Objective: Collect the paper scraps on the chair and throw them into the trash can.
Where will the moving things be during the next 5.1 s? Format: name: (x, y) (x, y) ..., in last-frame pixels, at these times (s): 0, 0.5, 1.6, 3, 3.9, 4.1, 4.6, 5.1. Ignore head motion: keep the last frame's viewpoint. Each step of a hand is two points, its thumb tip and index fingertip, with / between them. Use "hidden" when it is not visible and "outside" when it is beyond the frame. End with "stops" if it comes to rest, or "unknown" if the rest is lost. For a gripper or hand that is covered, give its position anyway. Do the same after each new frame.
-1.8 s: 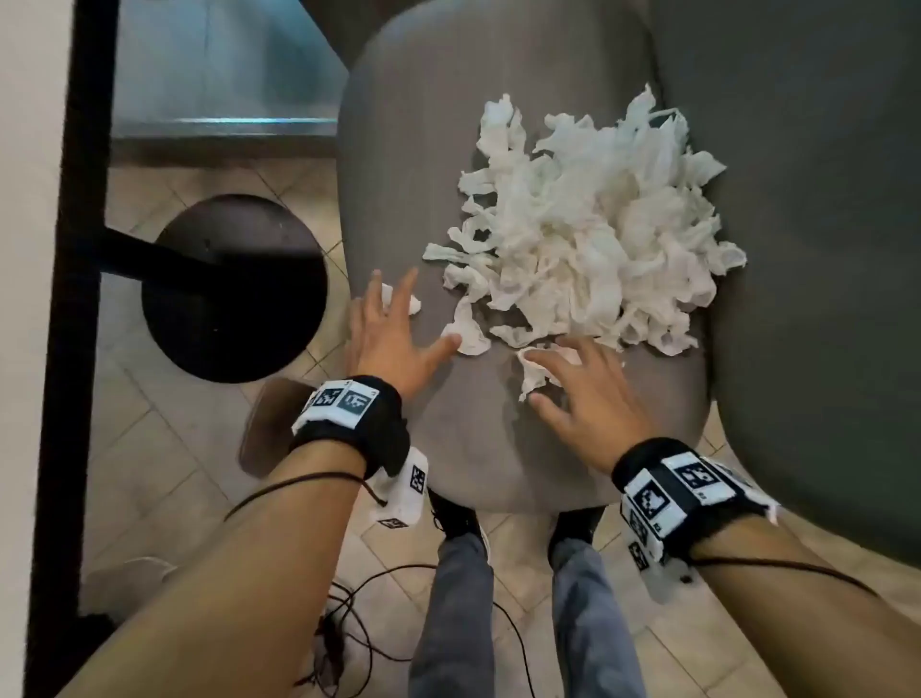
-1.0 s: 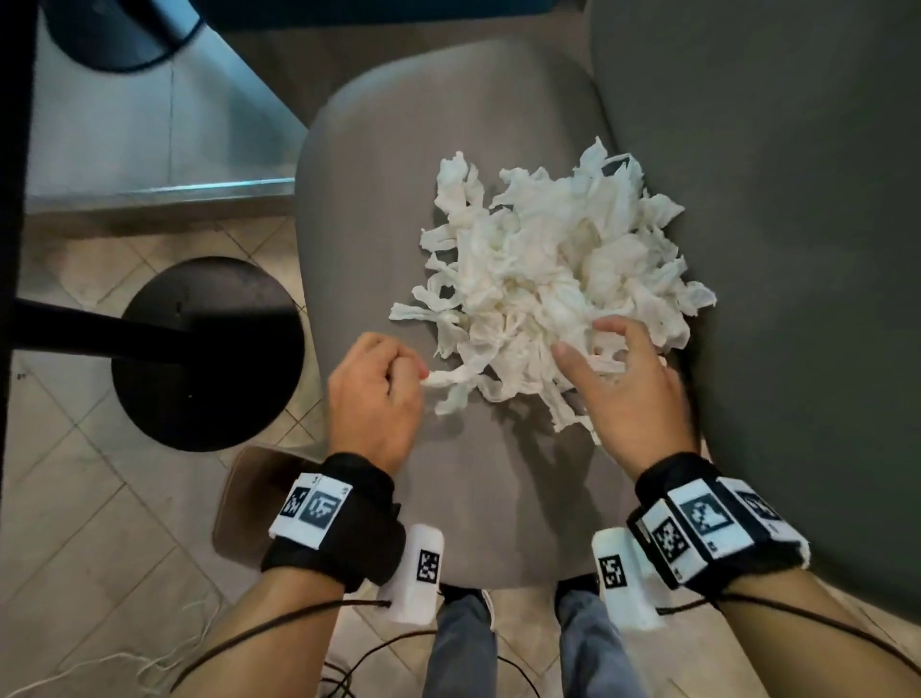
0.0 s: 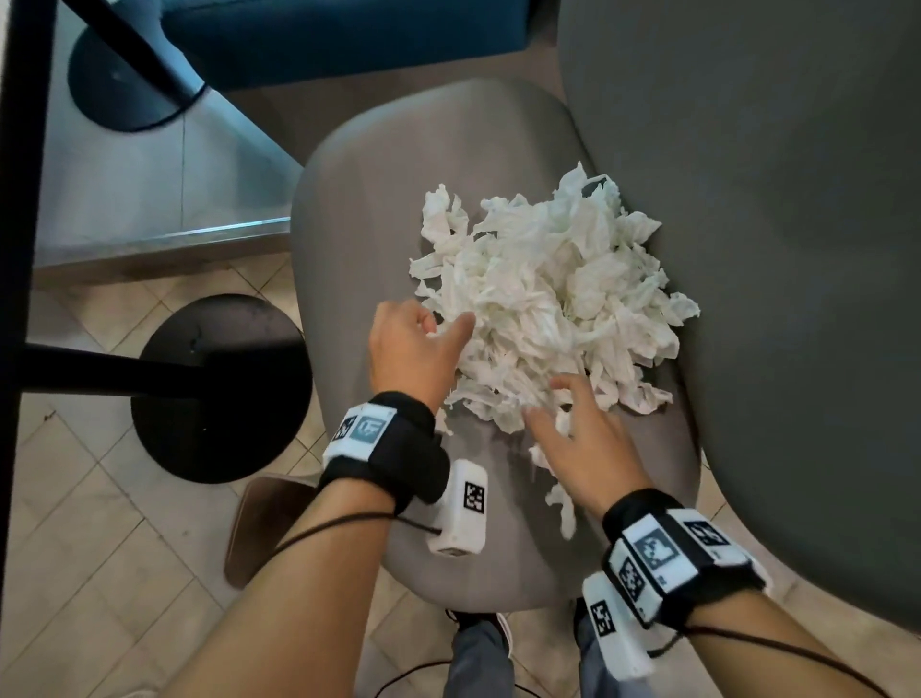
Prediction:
handful of white paper scraps: (443, 338) (404, 367) (419, 449) (260, 587) (307, 520) (307, 520) hidden hidden
handful of white paper scraps: (555, 458) (594, 452) (566, 473) (264, 572) hidden hidden hidden hidden
handful of white paper scraps: hidden hidden hidden hidden hidden hidden (437, 323) (444, 389)
left hand: (466, 309)/(433, 334) (364, 321)/(389, 335) (407, 403)/(398, 431) (268, 607)/(254, 571) (298, 598)/(296, 567) (376, 540)/(374, 505) (473, 371)/(462, 325) (455, 381)/(452, 415)
right hand: (533, 406)/(546, 383) (589, 399)/(596, 438) (566, 445)/(576, 466) (261, 587)/(248, 575) (316, 622)/(288, 605) (457, 529)/(436, 507) (526, 454)/(515, 438) (568, 330)/(574, 299)

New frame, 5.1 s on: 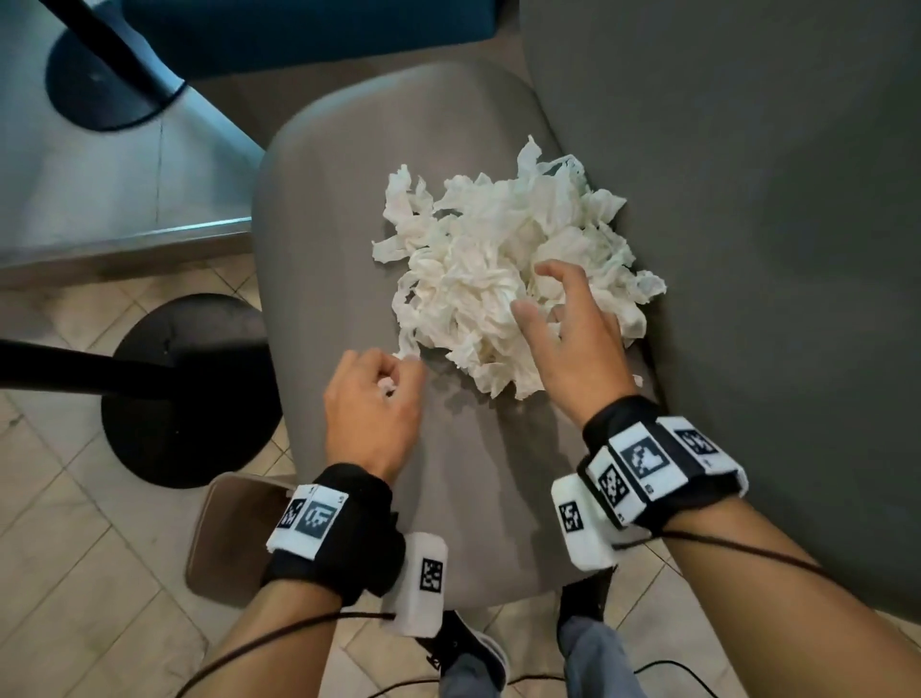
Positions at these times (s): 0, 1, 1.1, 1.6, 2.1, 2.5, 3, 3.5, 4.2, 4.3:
handful of white paper scraps: (396, 367) (428, 400) (439, 397) (378, 418) (383, 467) (386, 446) (400, 381) (334, 450) (283, 551) (254, 583)
handful of white paper scraps: hidden (532, 390) (513, 389) (521, 409) (481, 373) (477, 383) (540, 409) (498, 418) (388, 532) (321, 572)
left hand: (408, 359)/(404, 394) (404, 403)/(410, 376) (439, 415)/(437, 368) (349, 404)/(348, 437) (406, 459)/(392, 440) (366, 428)/(367, 418) (392, 381)/(385, 377) (331, 445)/(331, 429) (292, 556)/(281, 540) (259, 593)/(255, 564)
right hand: (524, 302)/(531, 271) (559, 390)/(543, 369) (519, 397)/(510, 358) (525, 377)/(541, 407) (468, 372)/(487, 334) (473, 374)/(484, 398) (551, 415)/(551, 417) (498, 408)/(504, 393) (375, 475)/(382, 494) (290, 511)/(320, 542)

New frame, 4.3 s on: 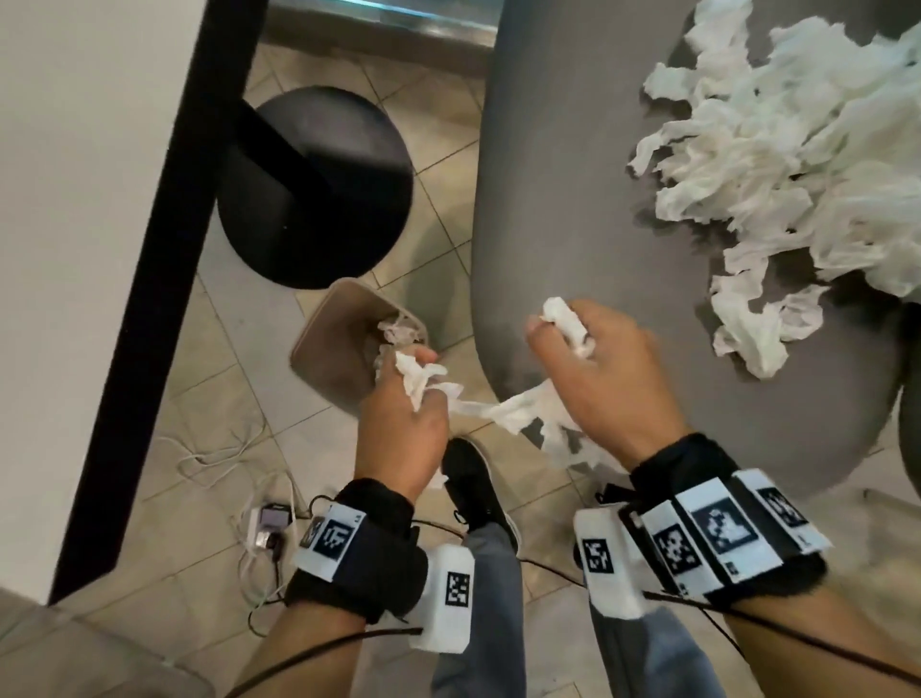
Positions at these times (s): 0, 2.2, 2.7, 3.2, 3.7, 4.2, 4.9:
handful of white paper scraps: (420, 380) (408, 321) hidden hidden hidden hidden hidden
handful of white paper scraps: hidden hidden hidden (708, 164) (697, 152) (660, 193) (620, 247)
handful of white paper scraps: hidden (754, 317) (754, 317) (737, 298) (854, 287) (872, 292) (830, 342)

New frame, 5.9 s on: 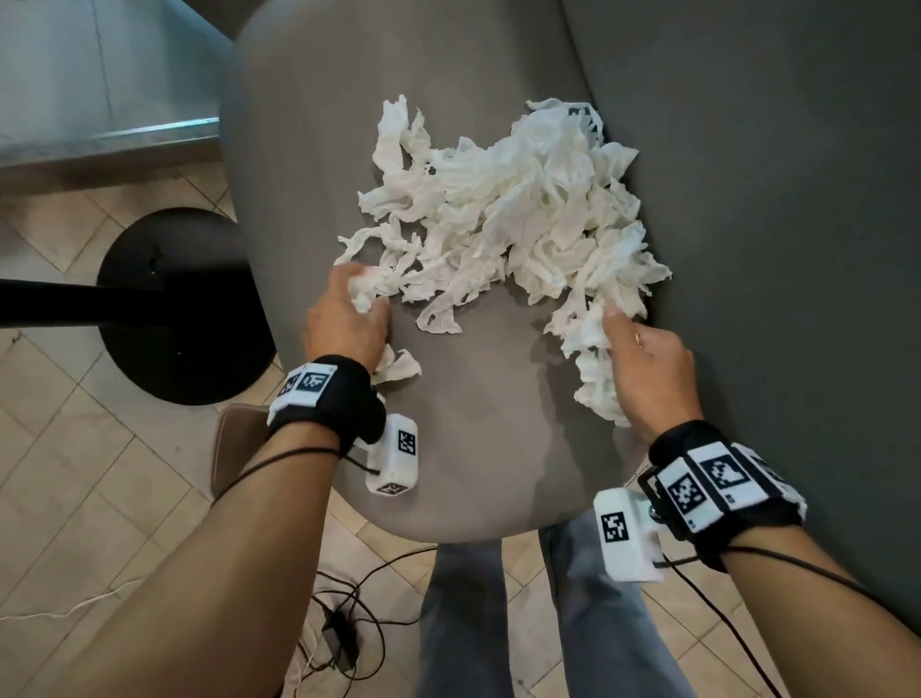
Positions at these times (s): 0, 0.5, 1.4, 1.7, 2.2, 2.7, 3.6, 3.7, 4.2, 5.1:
handful of white paper scraps: (377, 317) (383, 384) (392, 355) (357, 432) (292, 559) (211, 548) (228, 487) (228, 487) hidden hidden
handful of white paper scraps: (593, 360) (579, 354) (508, 395) (502, 389) (416, 391) (213, 503) (245, 463) (245, 463) hidden hidden
handful of white paper scraps: hidden hidden hidden hidden hidden hidden hidden hidden (352, 168) (366, 117)
left hand: (382, 295)/(367, 276) (344, 372)/(349, 351) (367, 353)/(386, 358) (336, 392)/(325, 424) (267, 529)/(262, 531) (217, 545)/(202, 517) (249, 516)/(236, 496) (245, 524)/(239, 504) (363, 350)/(357, 317) (378, 146)/(361, 141)
right hand: (613, 302)/(623, 365) (601, 331)/(584, 310) (504, 371)/(511, 387) (487, 398)/(510, 382) (430, 381)/(407, 385) (185, 490)/(189, 484) (239, 520)/(227, 493) (236, 531)/(222, 508) (448, 314)/(436, 274) (463, 149)/(478, 173)

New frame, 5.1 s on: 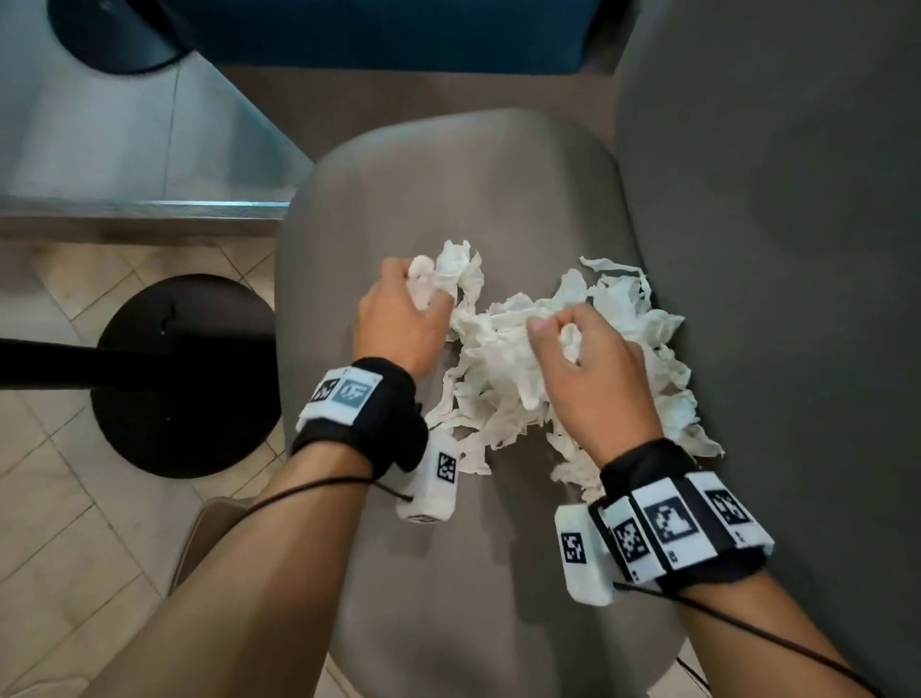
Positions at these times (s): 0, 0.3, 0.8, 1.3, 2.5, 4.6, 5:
handful of white paper scraps: (443, 276) (447, 298) (414, 314) (415, 342) (344, 540) (258, 549) (258, 549)
handful of white paper scraps: (540, 348) (533, 368) (629, 355) (584, 445) (512, 505) (270, 556) (270, 556)
left hand: (441, 290)/(423, 280) (450, 313)/(438, 321) (421, 341)/(419, 332) (423, 381)/(419, 394) (345, 525)/(357, 573) outside outside
right hand: (536, 319)/(544, 338) (533, 338)/(534, 335) (623, 314)/(644, 340) (567, 389)/(560, 360) (434, 479)/(482, 495) outside outside

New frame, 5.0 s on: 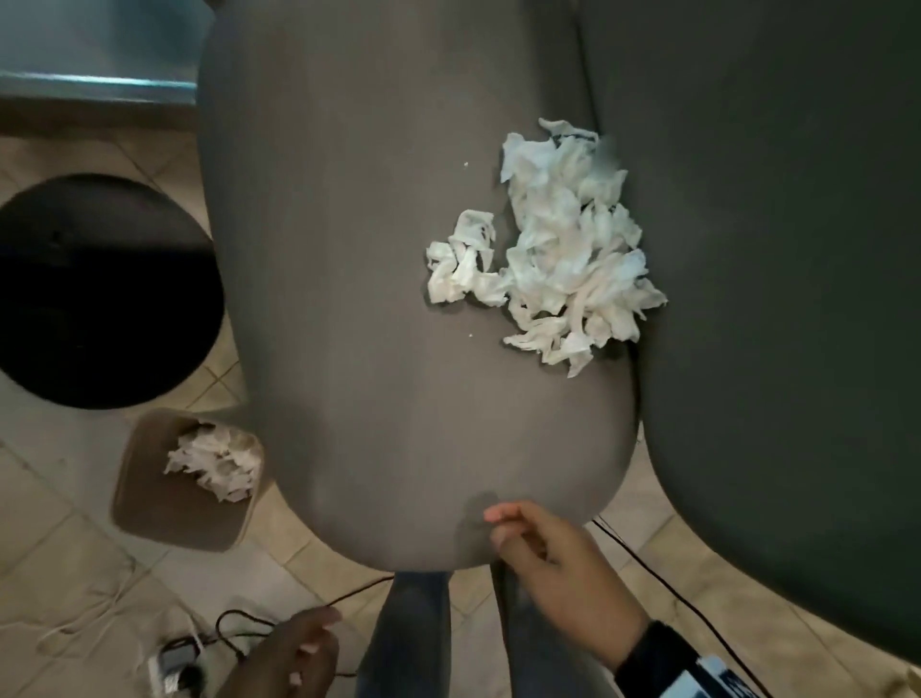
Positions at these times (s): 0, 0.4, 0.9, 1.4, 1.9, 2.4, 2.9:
handful of white paper scraps: (463, 262) (463, 262) (459, 240) (504, 177) (470, 179) (428, 271) (285, 397)
handful of white paper scraps: hidden (584, 323) (576, 325) (594, 343) (560, 305) (596, 327) (462, 332)
left hand: (338, 668)/(343, 641) (459, 321)/(445, 272) (456, 246)/(455, 235) (509, 179)/(500, 170) (485, 187)/(452, 205) (394, 290)/(448, 255) (323, 379)/(309, 401)
right hand: (493, 534)/(480, 526) (576, 360)/(603, 292) (601, 318)/(590, 300) (616, 312)/(625, 306) (585, 264)/(579, 249) (609, 279)/(625, 278) (420, 251)/(430, 257)

